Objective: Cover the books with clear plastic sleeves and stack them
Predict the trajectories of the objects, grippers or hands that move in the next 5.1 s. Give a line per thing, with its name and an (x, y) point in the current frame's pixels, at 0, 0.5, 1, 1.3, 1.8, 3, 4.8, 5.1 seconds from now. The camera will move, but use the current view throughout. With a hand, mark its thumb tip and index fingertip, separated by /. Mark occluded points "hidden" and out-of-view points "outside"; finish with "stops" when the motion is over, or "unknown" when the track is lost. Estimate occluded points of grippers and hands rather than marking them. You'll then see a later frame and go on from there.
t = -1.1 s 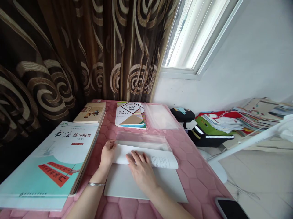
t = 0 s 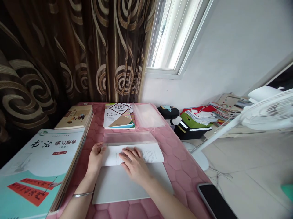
left hand: (107, 146)/(104, 144) (106, 148)/(103, 146) (111, 150)/(110, 144) (131, 147)/(133, 140) (131, 143)/(132, 143) (148, 145)/(152, 145) unknown
right hand: (122, 163)/(118, 155) (130, 161)/(126, 153) (136, 161)/(131, 153) (136, 162)/(132, 153) (139, 161)/(135, 151) (138, 162)/(135, 153) (157, 146)/(154, 145) (156, 146)/(154, 145)

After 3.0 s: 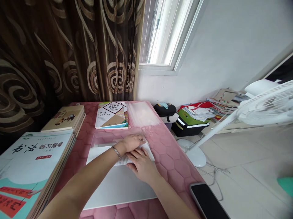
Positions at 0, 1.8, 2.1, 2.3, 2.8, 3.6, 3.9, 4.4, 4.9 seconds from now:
right hand: (127, 164)/(125, 154) (149, 146)/(146, 145) (148, 146)/(146, 145) (148, 146)/(146, 145) (147, 146)/(145, 145) (146, 143)/(149, 143) (147, 143)/(149, 143) (146, 145)/(147, 145) (146, 145)/(147, 144)

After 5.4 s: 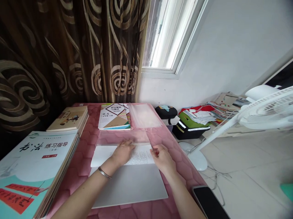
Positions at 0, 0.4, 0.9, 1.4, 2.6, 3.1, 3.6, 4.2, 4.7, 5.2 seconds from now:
left hand: (129, 150)/(135, 147) (128, 150)/(135, 144) (129, 150)/(136, 143) (134, 150)/(136, 144) (131, 154)/(134, 147) (114, 153)/(118, 147) (99, 152)/(105, 146) (94, 152)/(102, 145) (94, 152)/(97, 147) (95, 151)/(94, 147)
right hand: (152, 150)/(152, 149) (153, 149)/(152, 148) (153, 148)/(152, 148) (152, 148)/(150, 148) (134, 155)/(131, 149) (134, 154)/(131, 148) (126, 159)/(122, 153) (111, 162)/(110, 153) (113, 160)/(112, 152) (107, 166)/(106, 154)

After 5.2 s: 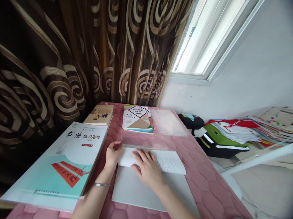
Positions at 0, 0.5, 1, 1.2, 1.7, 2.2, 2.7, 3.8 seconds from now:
right hand: (133, 164)/(132, 153) (134, 163)/(134, 152) (135, 155)/(135, 148) (132, 153)/(132, 145) (128, 151)/(127, 142) (134, 158)/(132, 149) (142, 165)/(139, 158) (179, 155)/(179, 148)

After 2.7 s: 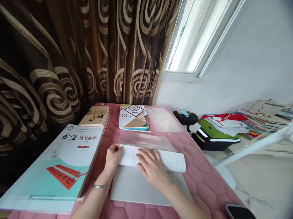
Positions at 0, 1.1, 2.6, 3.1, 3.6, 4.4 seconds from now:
left hand: (124, 145)/(121, 147) (122, 145)/(119, 144) (122, 147)/(122, 143) (123, 148)/(122, 145) (122, 148)/(122, 146) (131, 148)/(139, 144)
right hand: (139, 163)/(136, 156) (173, 150)/(174, 144) (173, 152)/(172, 149) (172, 151)/(172, 150) (176, 153)/(175, 150) (173, 152)/(172, 149)

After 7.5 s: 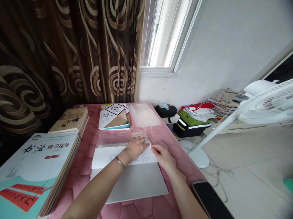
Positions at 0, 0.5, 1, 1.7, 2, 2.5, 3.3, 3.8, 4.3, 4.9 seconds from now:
left hand: (145, 147)/(149, 145) (145, 147)/(149, 145) (145, 147)/(148, 146) (142, 148)/(142, 149) (144, 148)/(146, 147) (145, 149)/(148, 147) (144, 149)/(148, 147) (140, 148)/(142, 148) (110, 145)/(112, 140) (94, 153)/(95, 155)

